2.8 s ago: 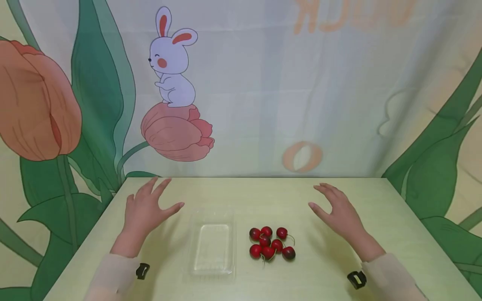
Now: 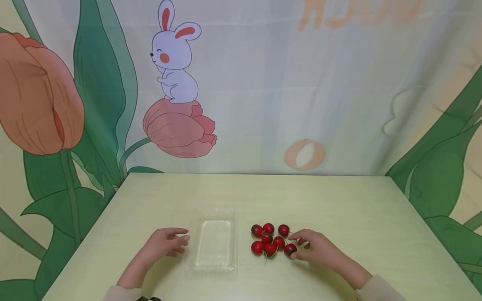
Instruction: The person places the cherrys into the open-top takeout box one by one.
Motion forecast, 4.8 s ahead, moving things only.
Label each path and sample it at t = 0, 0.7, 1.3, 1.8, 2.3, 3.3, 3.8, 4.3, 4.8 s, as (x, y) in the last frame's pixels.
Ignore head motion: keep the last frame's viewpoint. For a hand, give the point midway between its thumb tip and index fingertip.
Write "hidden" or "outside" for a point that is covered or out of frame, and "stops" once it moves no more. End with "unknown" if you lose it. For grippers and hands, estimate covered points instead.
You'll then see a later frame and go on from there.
dark red cherry with stem: (290, 249) (290, 249) (292, 244) (290, 237) (280, 228) (248, 223) (238, 222) (227, 223) (219, 226)
right hand: (285, 241) (284, 244) (286, 240) (285, 231) (275, 223) (248, 218) (238, 219) (227, 219) (220, 222)

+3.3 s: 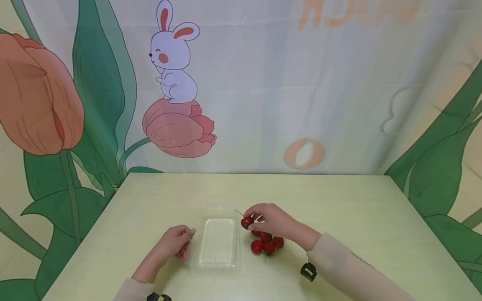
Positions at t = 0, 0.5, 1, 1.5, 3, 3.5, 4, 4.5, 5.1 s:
dark red cherry with stem: (247, 222) (237, 222) (226, 223) (218, 225) (215, 227) stops
right hand: (247, 218) (237, 218) (226, 219) (219, 222) (217, 223) (216, 222) (216, 221) (215, 217) (222, 211)

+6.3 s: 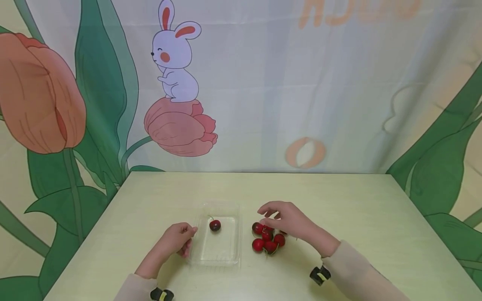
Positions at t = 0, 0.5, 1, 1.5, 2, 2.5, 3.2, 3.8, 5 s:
red cherry with stem: (284, 227) (284, 227) (284, 227) (284, 227) (284, 227) (285, 226) (285, 221) (279, 215) (240, 217)
right hand: (259, 213) (273, 213) (281, 219) (282, 221) (280, 222) (280, 222) (281, 216) (276, 211) (241, 213)

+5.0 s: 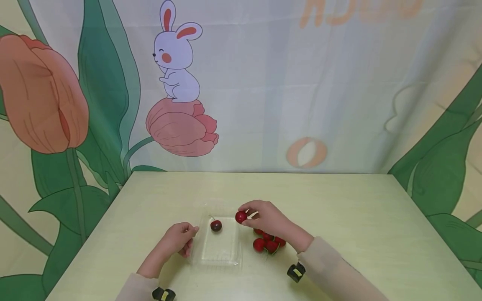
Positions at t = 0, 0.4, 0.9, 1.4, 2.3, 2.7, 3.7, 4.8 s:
red cherry with stem: (241, 217) (230, 219) (220, 222) (214, 231) (211, 235) stops
right hand: (241, 213) (231, 215) (221, 218) (216, 226) (212, 229) (212, 229) (213, 229) (217, 221)

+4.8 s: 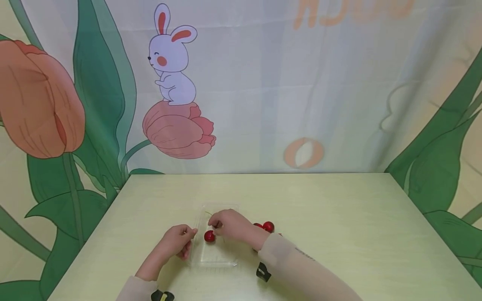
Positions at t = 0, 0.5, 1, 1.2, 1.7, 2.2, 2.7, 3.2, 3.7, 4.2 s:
right hand: (216, 223) (223, 218) (233, 220) (238, 221) (249, 226) (261, 232) (271, 235) stops

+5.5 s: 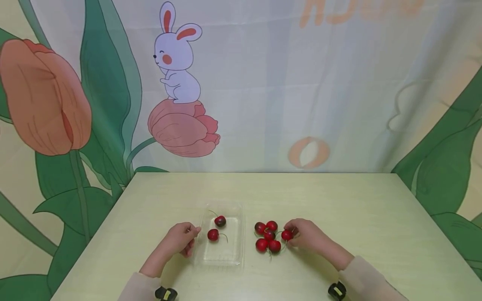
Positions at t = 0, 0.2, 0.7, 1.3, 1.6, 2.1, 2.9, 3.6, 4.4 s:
red cherry with stem: (287, 235) (286, 233) (283, 230) (273, 226) (263, 225) (254, 225) (238, 226) (225, 230) (215, 239)
right hand: (283, 231) (283, 229) (279, 226) (270, 224) (261, 221) (253, 221) (238, 222) (226, 226) (217, 235)

